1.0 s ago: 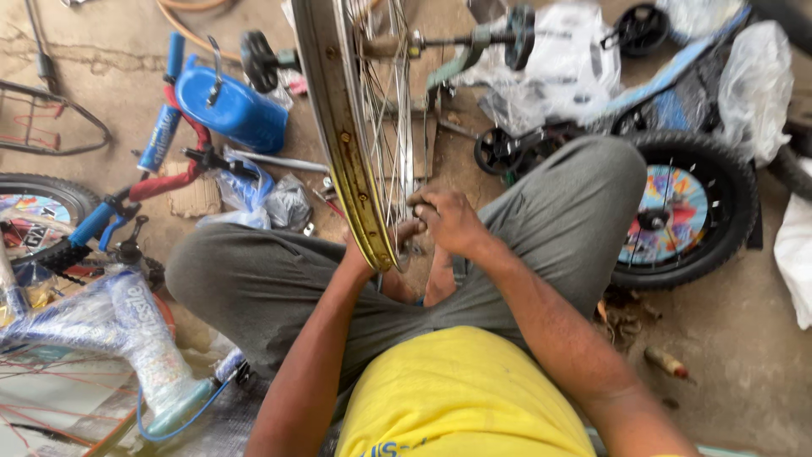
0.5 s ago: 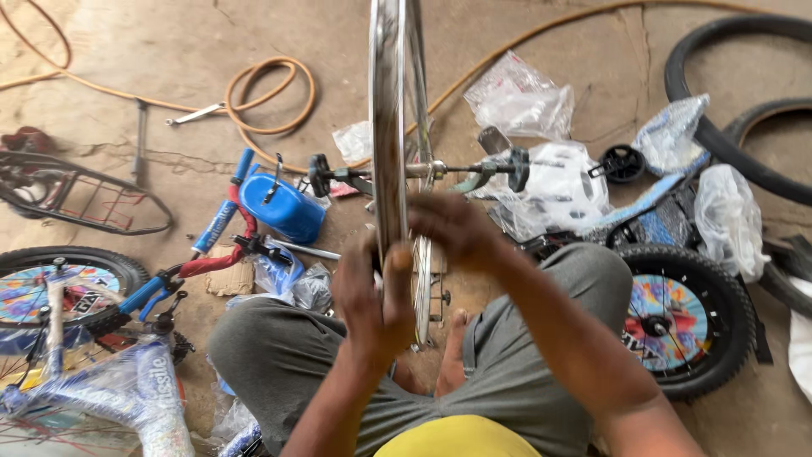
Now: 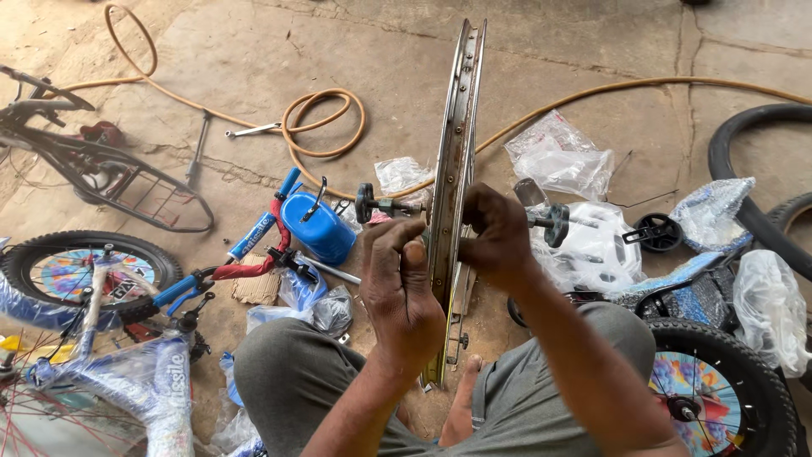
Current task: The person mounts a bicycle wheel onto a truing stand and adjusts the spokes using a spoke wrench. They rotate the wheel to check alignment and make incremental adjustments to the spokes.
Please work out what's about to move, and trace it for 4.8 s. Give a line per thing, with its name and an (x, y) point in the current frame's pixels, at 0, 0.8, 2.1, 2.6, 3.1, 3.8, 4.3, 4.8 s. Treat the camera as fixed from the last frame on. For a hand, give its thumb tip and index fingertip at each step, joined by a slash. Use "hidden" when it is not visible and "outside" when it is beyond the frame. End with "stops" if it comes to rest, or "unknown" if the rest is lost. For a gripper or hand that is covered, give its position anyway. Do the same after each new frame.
left hand: (415, 242)/(419, 225) (443, 227)/(439, 188) (422, 256)/(424, 233) (442, 284)/(439, 256) (443, 295)/(436, 263) (439, 287)/(434, 259) (437, 241)/(430, 216) (444, 232)/(428, 204)
right hand: (434, 244)/(441, 211) (474, 241)/(446, 205) (470, 184)/(478, 174) (464, 177)/(455, 158) (435, 192)/(466, 203) (438, 191)/(432, 178) (494, 188)/(509, 177) (460, 239)/(455, 221)

